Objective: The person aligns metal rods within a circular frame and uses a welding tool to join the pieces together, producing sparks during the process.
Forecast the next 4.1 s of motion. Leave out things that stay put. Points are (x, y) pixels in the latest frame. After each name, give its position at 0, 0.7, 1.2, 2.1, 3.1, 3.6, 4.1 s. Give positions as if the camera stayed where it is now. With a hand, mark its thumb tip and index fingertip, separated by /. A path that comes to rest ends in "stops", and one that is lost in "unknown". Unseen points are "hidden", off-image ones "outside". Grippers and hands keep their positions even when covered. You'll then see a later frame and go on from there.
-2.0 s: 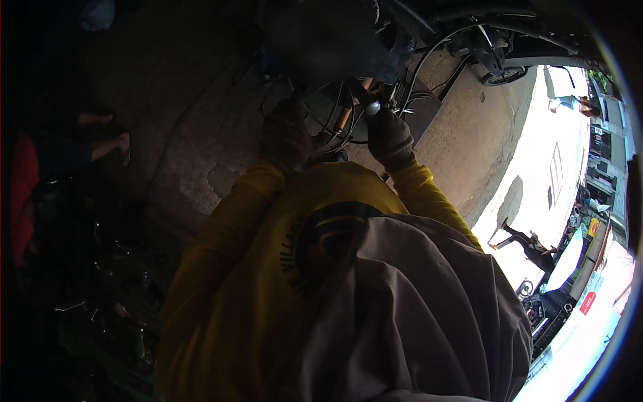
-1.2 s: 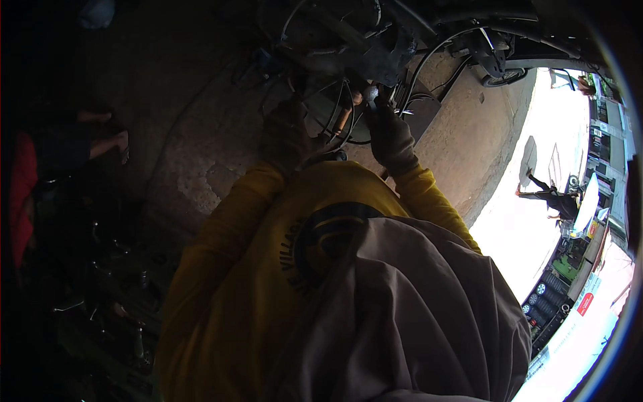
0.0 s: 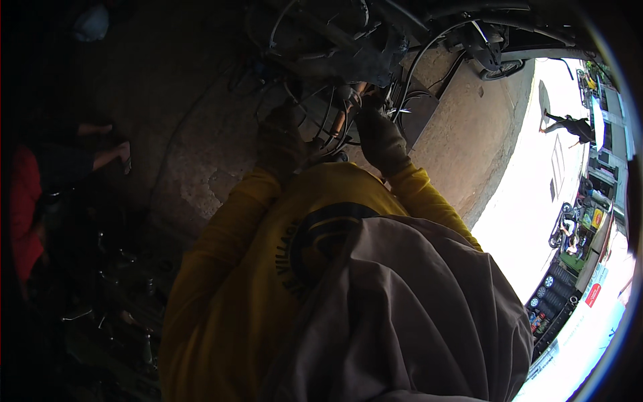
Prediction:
metal hammer: (347, 95) (363, 103) (352, 106) (405, 95) (365, 83) (360, 85) (359, 83)
right hand: (361, 121)/(360, 116) (363, 123)/(362, 121) (359, 127)/(356, 120) (385, 132)/(385, 120) (372, 118)/(371, 108) (376, 116)/(374, 105) (373, 115)/(374, 103)

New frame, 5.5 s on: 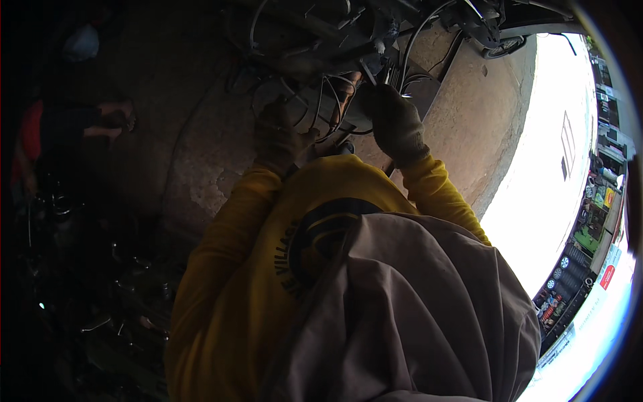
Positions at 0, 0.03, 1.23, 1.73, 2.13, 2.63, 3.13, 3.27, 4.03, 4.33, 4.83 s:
circular metal rod frame: (310, 98) (311, 99) (307, 102) (306, 104) (298, 96) stops
metal hammer: (367, 63) (362, 65) (376, 63) (411, 81) (378, 83) (355, 87) (354, 87) (342, 86) (340, 77) stops
left hand: (312, 131)/(285, 96) (312, 132)/(285, 96) (310, 134)/(283, 98) (307, 145)/(283, 96) (296, 131)/(280, 92) (296, 131)/(281, 90) (299, 132)/(280, 93) stops
right hand: (368, 106)/(363, 95) (368, 106)/(363, 96) (377, 104)/(373, 93) (398, 116)/(397, 106) (378, 118)/(380, 105) (361, 112)/(359, 97) (363, 112)/(360, 98) stops

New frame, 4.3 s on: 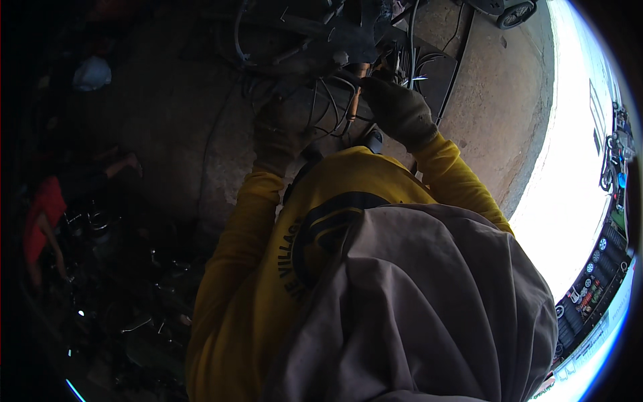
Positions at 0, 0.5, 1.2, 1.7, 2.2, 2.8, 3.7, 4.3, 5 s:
circular metal rod frame: (302, 98) (305, 96) (306, 98) (303, 96) (303, 98) (303, 98) (306, 100) (298, 111) (321, 101)
metal hammer: (341, 69) (341, 67) (414, 79) (360, 73) (341, 68) (338, 64) hidden hidden (334, 6)
left hand: (314, 129)/(286, 94) (315, 129)/(289, 93) (312, 141)/(267, 100) (313, 127)/(283, 96) (314, 129)/(286, 96) (315, 128)/(283, 93) (309, 139)/(254, 105) (298, 150)/(246, 123) (306, 157)/(267, 119)
right hand: (372, 100)/(366, 85) (373, 100)/(365, 87) (409, 115)/(411, 106) (374, 108)/(371, 94) (369, 100)/(363, 85) (364, 99)/(358, 82) (377, 7)/(370, 0) (344, 4)/(350, 11) (339, 10)/outside

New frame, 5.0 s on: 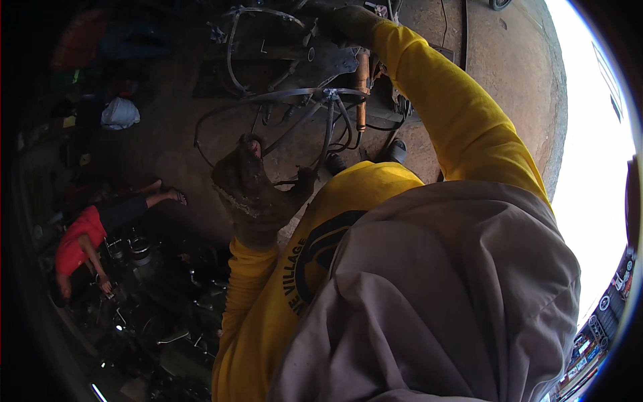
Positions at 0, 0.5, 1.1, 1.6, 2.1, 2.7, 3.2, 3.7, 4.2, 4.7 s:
metal hammer: (311, 30) (365, 33) (347, 97) (341, 92) (333, 92) (326, 91) (316, 89) (311, 88) (315, 85) (317, 81)
left hand: (300, 170)/(247, 141) (313, 151)/(273, 125) (320, 150)/(284, 125) (322, 150)/(284, 124) (323, 149)/(284, 125) (320, 149)/(283, 124) (313, 149)/(280, 119) stops
right hand: (317, 32)/(307, 22) (365, 40)/(357, 40) (354, 121)/(351, 106) (354, 118)/(349, 104) (353, 114)/(348, 101) (355, 109)/(348, 96) (350, 96)/(336, 87) (342, 90)/(330, 85) (346, 93)/(332, 83) (350, 95)/(337, 84)

